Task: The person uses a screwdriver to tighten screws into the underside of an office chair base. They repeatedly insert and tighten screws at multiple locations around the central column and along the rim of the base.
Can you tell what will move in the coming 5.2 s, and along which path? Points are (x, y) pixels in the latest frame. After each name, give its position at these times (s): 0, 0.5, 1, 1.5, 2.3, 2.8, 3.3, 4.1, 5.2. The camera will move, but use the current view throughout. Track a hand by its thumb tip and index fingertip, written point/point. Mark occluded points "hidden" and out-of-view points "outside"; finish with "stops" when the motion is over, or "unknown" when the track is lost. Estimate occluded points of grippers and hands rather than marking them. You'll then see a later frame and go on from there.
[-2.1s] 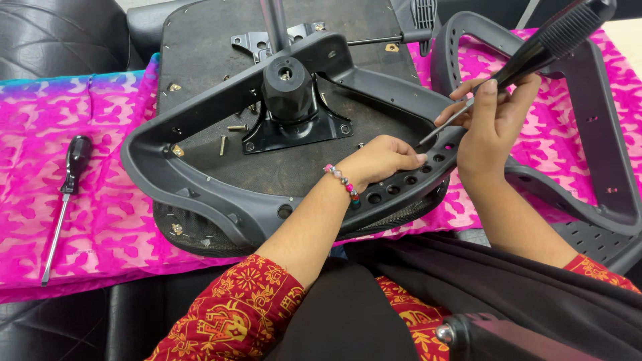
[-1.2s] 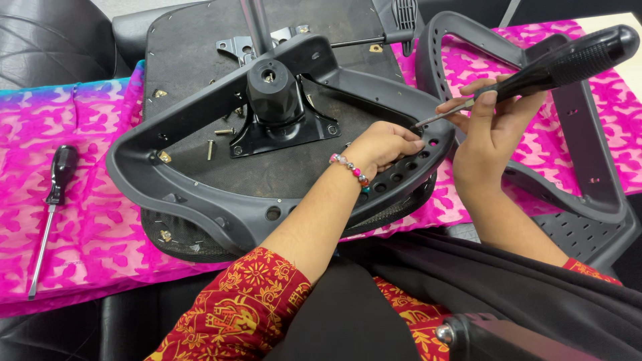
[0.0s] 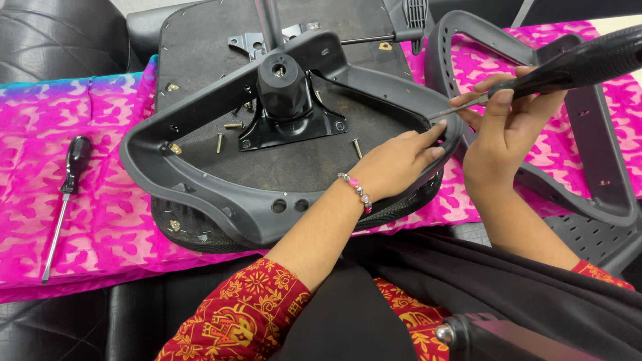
large screwdriver with black ribbed handle: (547, 77) (539, 70) (546, 85) (542, 87) (543, 82) (531, 74) (523, 69) (538, 86) (490, 110)
left hand: (440, 152)/(444, 123) (427, 158)/(420, 155) (431, 151)/(438, 115) (431, 150)/(431, 128) (422, 153)/(426, 137) (410, 164)/(411, 160) (405, 169)/(403, 164) (388, 171)/(385, 171) (396, 169)/(396, 177)
right hand: (502, 88)/(521, 74) (495, 93)/(513, 78) (507, 91)/(526, 77) (499, 93)/(521, 83) (501, 92)/(520, 80) (496, 91)/(510, 80) (483, 90)/(496, 80) (519, 98)/(557, 79) (493, 123)/(509, 101)

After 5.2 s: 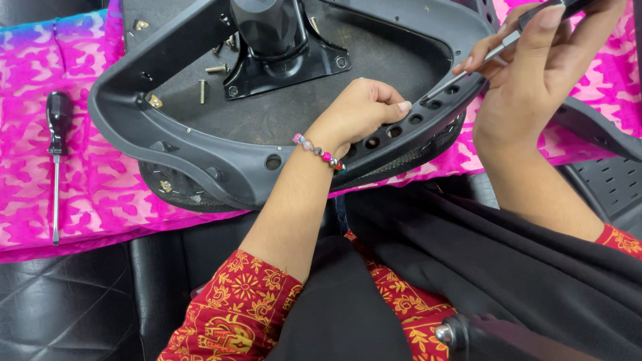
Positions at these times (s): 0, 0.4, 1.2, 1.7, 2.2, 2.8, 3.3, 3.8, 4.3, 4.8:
large screwdriver with black ribbed handle: (547, 14) (509, 38) (493, 41) (464, 36) (459, 14) outside outside (295, 8) outside outside
left hand: (410, 107)/(409, 117) (409, 108)/(409, 104) (379, 119)/(369, 124) (361, 123)/(367, 118) (379, 126)/(376, 123) (381, 130)/(384, 127) (385, 126)/(385, 127) (382, 130)/(381, 127) (389, 127)/(378, 127) (384, 121)/(382, 119)
right hand: (550, 34)/outside (552, 22)/(557, 8) (529, 30)/(535, 13) (488, 33)/(490, 11) (471, 25)/outside (387, 38)/(381, 9) (367, 45)/(340, 33) (340, 48)/(310, 55) outside (390, 5)/(353, 17)

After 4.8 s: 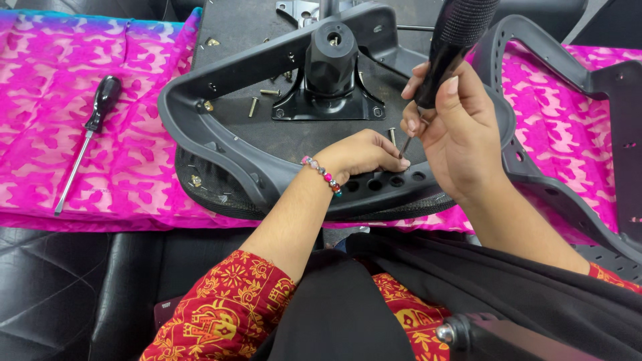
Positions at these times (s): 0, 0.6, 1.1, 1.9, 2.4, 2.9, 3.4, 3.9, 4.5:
large screwdriver with black ribbed handle: (442, 62) (435, 65) (417, 61) (383, 92) (377, 87) (405, 82) (406, 78) (390, 76) (396, 75)
left hand: (407, 167)/(404, 167) (402, 165)/(401, 167) (402, 166)/(400, 169) (405, 183)/(392, 169) (410, 179)/(404, 157) (408, 176)/(405, 165) (410, 175)/(403, 167) (408, 177)/(403, 164) (415, 208)/(399, 163)
right hand: (455, 75)/(423, 79) (452, 82)/(415, 80) (420, 90)/(407, 86) (408, 100)/(379, 135) (408, 106)/(377, 115) (410, 86)/(401, 129) (429, 102)/(393, 106) (410, 102)/(380, 109) (419, 97)/(386, 103)

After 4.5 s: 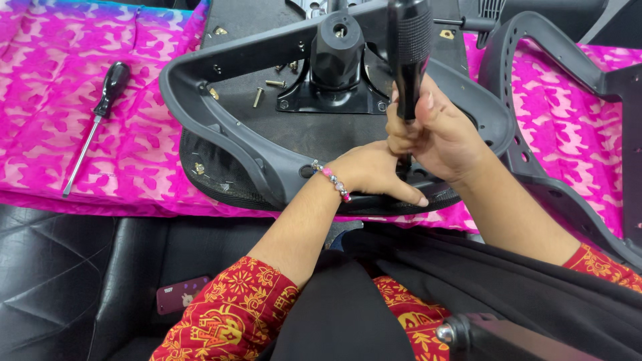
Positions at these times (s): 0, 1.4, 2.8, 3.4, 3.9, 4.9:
large screwdriver with black ribbed handle: (408, 68) (384, 68) (397, 61) (394, 60) stops
right hand: (431, 92)/(396, 97) (413, 88)/(387, 105) (434, 81)/(377, 94) (411, 90)/(388, 95) (419, 85)/(384, 89) (405, 96)/(397, 102)

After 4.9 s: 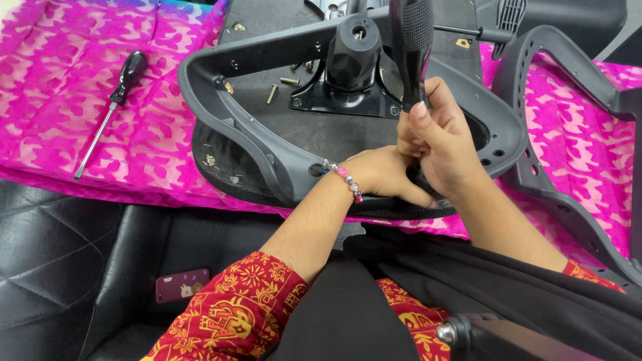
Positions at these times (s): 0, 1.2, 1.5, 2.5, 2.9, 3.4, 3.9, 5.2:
large screwdriver with black ribbed handle: (412, 62) (416, 68) (414, 68) (419, 71) (431, 71) (431, 72) (455, 71) (538, 73)
left hand: (429, 210)/(417, 174) (424, 206)/(413, 170) (423, 205)/(407, 172) (435, 198)/(419, 173) (419, 181)/(420, 165) (414, 177)/(414, 167) (415, 174)/(415, 164) (419, 164)/(414, 158)
right hand: (423, 101)/(413, 107) (439, 91)/(390, 100) (433, 91)/(397, 104) (445, 93)/(405, 112) (447, 95)/(423, 102) (434, 97)/(419, 98) (464, 87)/(434, 87) (524, 93)/(509, 93)

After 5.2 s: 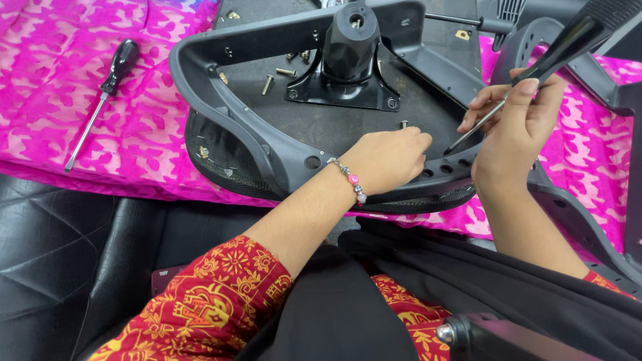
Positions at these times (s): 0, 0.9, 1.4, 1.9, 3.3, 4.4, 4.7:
large screwdriver with black ribbed handle: (547, 64) (541, 70) (541, 70) (540, 68) (543, 77) (551, 82) (545, 85)
left hand: (421, 158)/(417, 152) (371, 63)/(371, 59) (368, 78)/(364, 76) (367, 48)/(365, 41) (370, 26)/(362, 32) (375, 62)/(376, 40) (379, 104)/(361, 102)
right hand: (531, 86)/(515, 85) (528, 86)/(513, 89) (527, 86)/(509, 94) (522, 82)/(510, 89) (521, 90)/(512, 92) (517, 96)/(521, 87) (511, 95)/(513, 90)

